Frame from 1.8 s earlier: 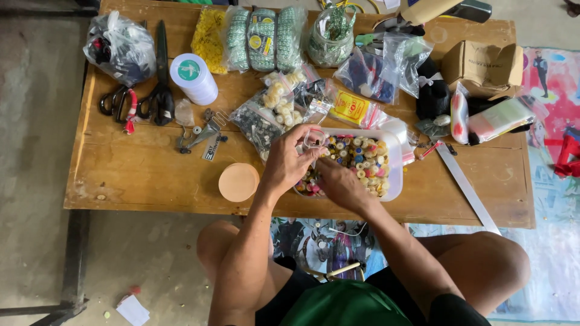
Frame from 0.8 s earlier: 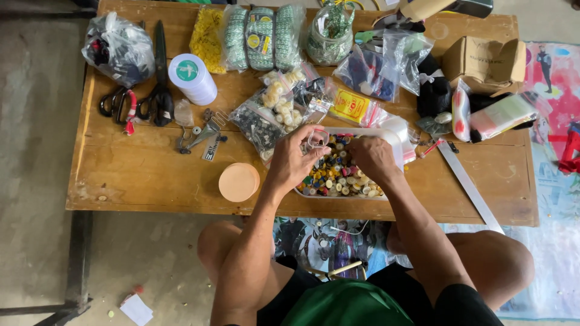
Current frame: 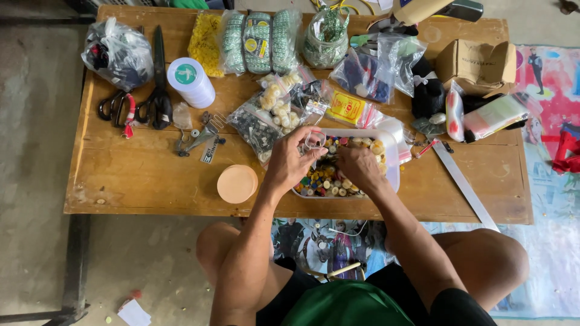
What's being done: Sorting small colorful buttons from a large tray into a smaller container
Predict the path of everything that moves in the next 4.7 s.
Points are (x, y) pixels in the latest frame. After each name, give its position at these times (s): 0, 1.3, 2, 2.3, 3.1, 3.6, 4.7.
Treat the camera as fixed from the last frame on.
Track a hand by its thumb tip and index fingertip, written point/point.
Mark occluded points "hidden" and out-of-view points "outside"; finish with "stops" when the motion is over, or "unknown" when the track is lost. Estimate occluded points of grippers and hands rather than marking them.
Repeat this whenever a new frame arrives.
small clear zip bag with red seal: (313, 142) (315, 141) (319, 143) (317, 142) (323, 144) stops
left hand: (325, 152)/(321, 131) (326, 151)/(322, 131) (329, 151)/(326, 133) (329, 150)/(325, 131) (334, 153)/(331, 136) stops
right hand: (341, 159)/(339, 159) (341, 150)/(345, 146) (349, 148)/(350, 145) (368, 142)/(371, 146) (352, 141)/(351, 139) (371, 161)/(374, 162) (373, 156)/(368, 157)

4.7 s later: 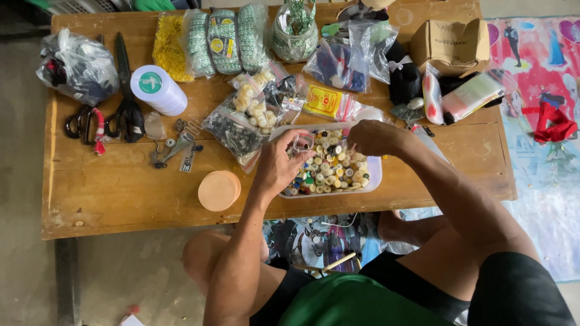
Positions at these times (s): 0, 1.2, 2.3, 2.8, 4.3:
right hand: (356, 148)/(351, 150) (356, 160)/(355, 160) (349, 154)/(345, 155) (327, 140)/(324, 137) (354, 121)/(348, 123)

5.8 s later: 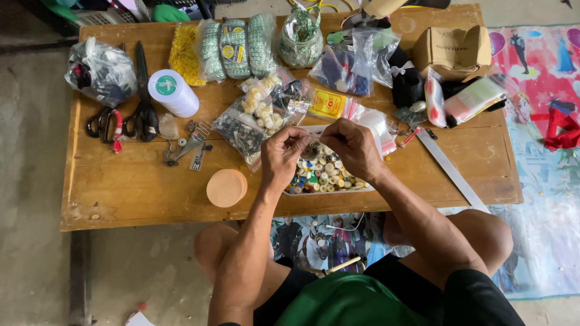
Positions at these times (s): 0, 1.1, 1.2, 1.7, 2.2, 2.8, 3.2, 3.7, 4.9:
small clear zip bag with red seal: (309, 145) (307, 144) (308, 144) (305, 144) (312, 141) (270, 133) (289, 138) (299, 142) (280, 137)
left hand: (309, 139)/(310, 140) (309, 142)/(308, 147) (308, 143)/(308, 145) (301, 149)/(304, 144) (330, 151)/(313, 121) (287, 137)/(269, 117) (308, 149)/(294, 124) (319, 151)/(303, 117) (300, 145)/(284, 117)
right hand: (322, 139)/(323, 135) (312, 143)/(317, 140) (313, 146)/(318, 143) (314, 138)/(318, 139) (320, 133)/(322, 136) (323, 186)/(317, 181) (334, 154)/(332, 146) (317, 126)/(311, 121) (347, 160)/(337, 145)

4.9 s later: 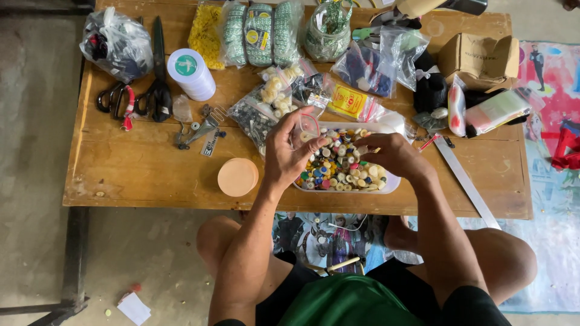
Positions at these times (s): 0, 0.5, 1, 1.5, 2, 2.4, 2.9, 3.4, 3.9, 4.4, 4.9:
small clear zip bag with red seal: (305, 130) (313, 132) (303, 130) (310, 135) (317, 135) (305, 133) stops
left hand: (326, 141)/(311, 109) (335, 139)/(317, 109) (326, 137)/(304, 106) (333, 144)/(317, 112) (336, 148)/(321, 114) (325, 142)/(308, 107) stops
right hand: (364, 159)/(355, 143) (322, 143)/(324, 128) (324, 162)/(320, 160) (344, 143)/(341, 140) (341, 120)/(334, 117) (327, 158)/(325, 147) (359, 158)/(351, 154) (344, 157)/(338, 149) (364, 147)/(359, 141) (364, 141)/(359, 139) (329, 160)/(324, 154)

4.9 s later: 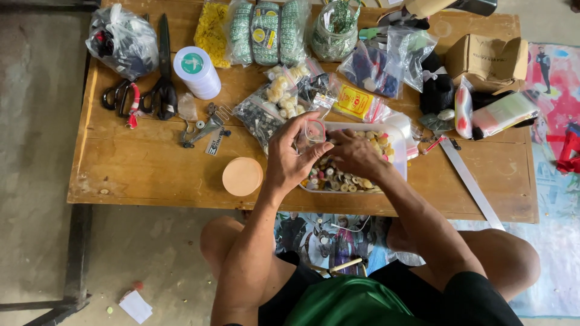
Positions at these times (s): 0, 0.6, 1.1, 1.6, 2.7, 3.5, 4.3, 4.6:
right hand: (335, 161)/(330, 155) (359, 147)/(355, 142) (311, 192)/(322, 174) (346, 160)/(341, 151) (330, 168)/(332, 172) (347, 163)/(330, 169) (342, 146)/(333, 136) (331, 173)/(308, 171)

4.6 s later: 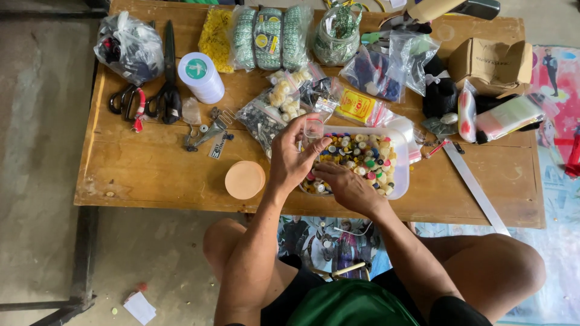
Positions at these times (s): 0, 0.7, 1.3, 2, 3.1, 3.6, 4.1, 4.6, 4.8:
small clear zip bag with red seal: (312, 129) (322, 132) (317, 130) (320, 130) (322, 132) (326, 134) (328, 138) (339, 140) (342, 143)
left hand: (329, 140)/(316, 114) (343, 139)/(329, 114) (336, 139)/(319, 113) (339, 138)/(322, 114) (340, 139)/(326, 114) (344, 146)/(332, 119) (346, 148)/(334, 122) (357, 147)/(348, 134) (337, 135)/(342, 132)
right hand: (333, 176)/(310, 174) (331, 136)/(331, 131) (349, 141)/(351, 136) (323, 179)/(309, 176) (356, 149)/(354, 145) (362, 153)/(359, 155) (373, 176)/(372, 172) (351, 139)/(349, 135) (352, 141)/(352, 135)

